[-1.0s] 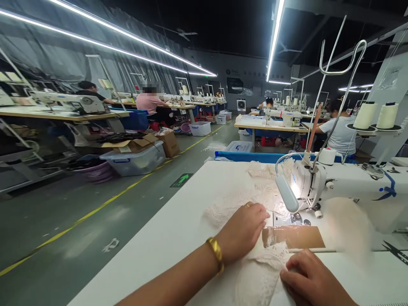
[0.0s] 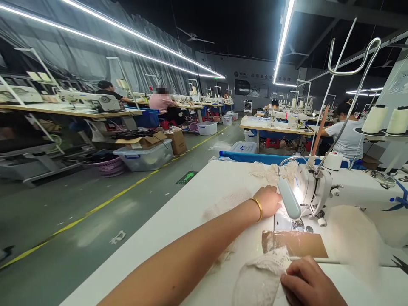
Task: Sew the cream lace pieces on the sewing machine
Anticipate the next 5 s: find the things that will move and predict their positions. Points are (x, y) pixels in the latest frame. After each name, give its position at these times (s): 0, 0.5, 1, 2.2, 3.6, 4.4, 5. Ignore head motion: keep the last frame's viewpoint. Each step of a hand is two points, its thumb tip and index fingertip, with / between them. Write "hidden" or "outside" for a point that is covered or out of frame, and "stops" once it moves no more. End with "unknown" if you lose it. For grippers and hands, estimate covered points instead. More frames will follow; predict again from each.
cream lace piece: (261, 276) (261, 283) (267, 283) (272, 273) hidden (267, 275) (290, 268)
left hand: (279, 207)/(279, 209) (271, 208)/(274, 212) (270, 259)/(267, 255) (273, 250)/(281, 249) unknown
right hand: (293, 282)/(283, 285) (294, 286)/(282, 284) (301, 279)/(291, 279) (295, 246)/(292, 251) (293, 249)/(294, 261) (291, 265)/(285, 233) (298, 243)/(299, 251)

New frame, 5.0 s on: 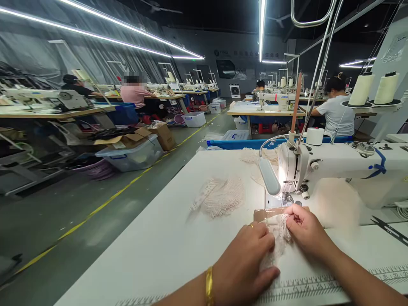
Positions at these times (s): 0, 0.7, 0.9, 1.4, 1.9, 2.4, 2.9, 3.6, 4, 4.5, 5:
cream lace piece: (275, 240) (274, 232) (272, 231) (269, 238) (273, 257) (272, 250) (272, 247) (275, 245) (275, 246) (274, 247) (264, 231)
left hand: (280, 266)/(270, 256) (267, 224)/(267, 222) (263, 222)/(261, 230) (263, 229)/(262, 230) (269, 252)/(266, 259) (278, 221)/(269, 226) (278, 220)/(273, 224) (281, 221)/(278, 225) (280, 219)/(275, 228) (276, 219)/(274, 229) (280, 216)/(273, 213)
right hand: (284, 218)/(285, 225) (284, 220)/(293, 228) (282, 232)/(290, 238) (282, 227)/(288, 239) (279, 234)/(276, 235) (279, 228)/(282, 231) (281, 220)/(285, 226) (282, 216)/(285, 224) (281, 219)/(283, 224) (282, 221)/(286, 227) (285, 232)/(292, 239)

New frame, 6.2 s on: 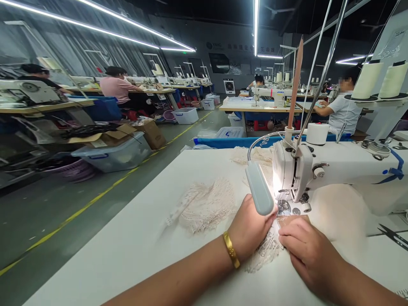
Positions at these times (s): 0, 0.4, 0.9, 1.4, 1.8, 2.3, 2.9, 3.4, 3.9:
cream lace piece: (266, 245) (270, 244) (275, 234) (276, 230) (276, 229) (278, 224) (279, 220) (279, 217) (278, 215)
left hand: (272, 212)/(270, 222) (271, 220)/(270, 232) (275, 222)/(275, 222) (275, 222)/(275, 223) (274, 224)/(275, 223) (273, 225)/(276, 236) (275, 224)/(276, 236) (275, 222)/(279, 232) (275, 217)/(278, 224)
right hand: (295, 244)/(277, 248) (294, 244)/(278, 248) (295, 237)/(287, 249) (294, 237)/(287, 247) (294, 236)/(285, 245) (292, 234)/(286, 242) (294, 232)/(289, 244) (294, 228)/(287, 236) (293, 226)/(282, 224)

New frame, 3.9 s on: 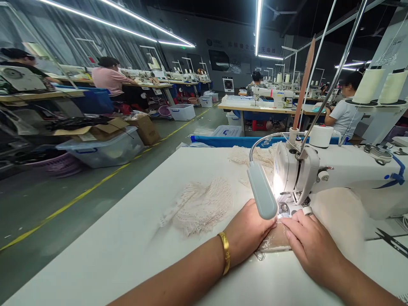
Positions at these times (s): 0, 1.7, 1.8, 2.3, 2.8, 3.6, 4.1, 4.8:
cream lace piece: (277, 218) (265, 208) stops
cream lace piece: (199, 207) (184, 219) (219, 242) (257, 274) (261, 274) (274, 274) (277, 272) (279, 273)
left hand: (274, 219)/(277, 227) (210, 188)/(211, 196) (234, 218)/(236, 229) (239, 267)/(246, 266) (251, 251)/(251, 261) (285, 243)/(275, 249) (288, 243)/(279, 249) (284, 243)/(279, 258)

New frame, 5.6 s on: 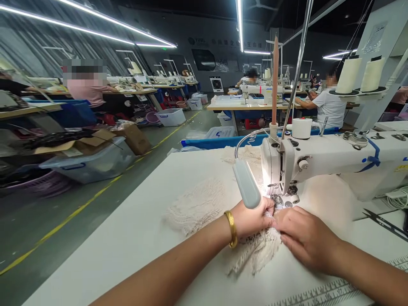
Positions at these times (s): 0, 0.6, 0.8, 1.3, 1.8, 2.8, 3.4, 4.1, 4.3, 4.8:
cream lace piece: (257, 247) (262, 242) (262, 244) (262, 244) (263, 244) (263, 243) (265, 234) (264, 229) (265, 228) (269, 223)
left hand: (274, 225)/(267, 221) (261, 218)/(263, 218) (258, 219)/(261, 217) (258, 221)/(258, 235) (263, 224)/(262, 231) (263, 223)/(264, 232) (270, 228)/(271, 218) (267, 222)/(272, 210) (267, 221)/(272, 211) (269, 224)/(269, 225)
right hand: (287, 234)/(283, 241) (291, 240)/(276, 244) (291, 240)/(273, 242) (290, 240)/(271, 240) (290, 238)/(272, 239) (290, 238)/(274, 240) (290, 234)/(275, 236) (288, 231)/(276, 235) (288, 231)/(273, 233) (287, 231)/(274, 232)

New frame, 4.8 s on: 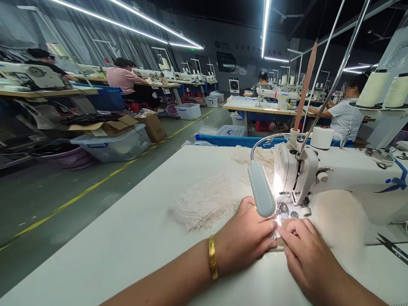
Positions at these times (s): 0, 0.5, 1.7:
cream lace piece: (274, 231) (275, 226) (277, 218)
left hand: (274, 233)/(274, 234) (271, 224)/(272, 236) (272, 223)/(277, 233)
right hand: (292, 244)/(279, 243) (293, 244)/(277, 242) (291, 234)/(282, 240)

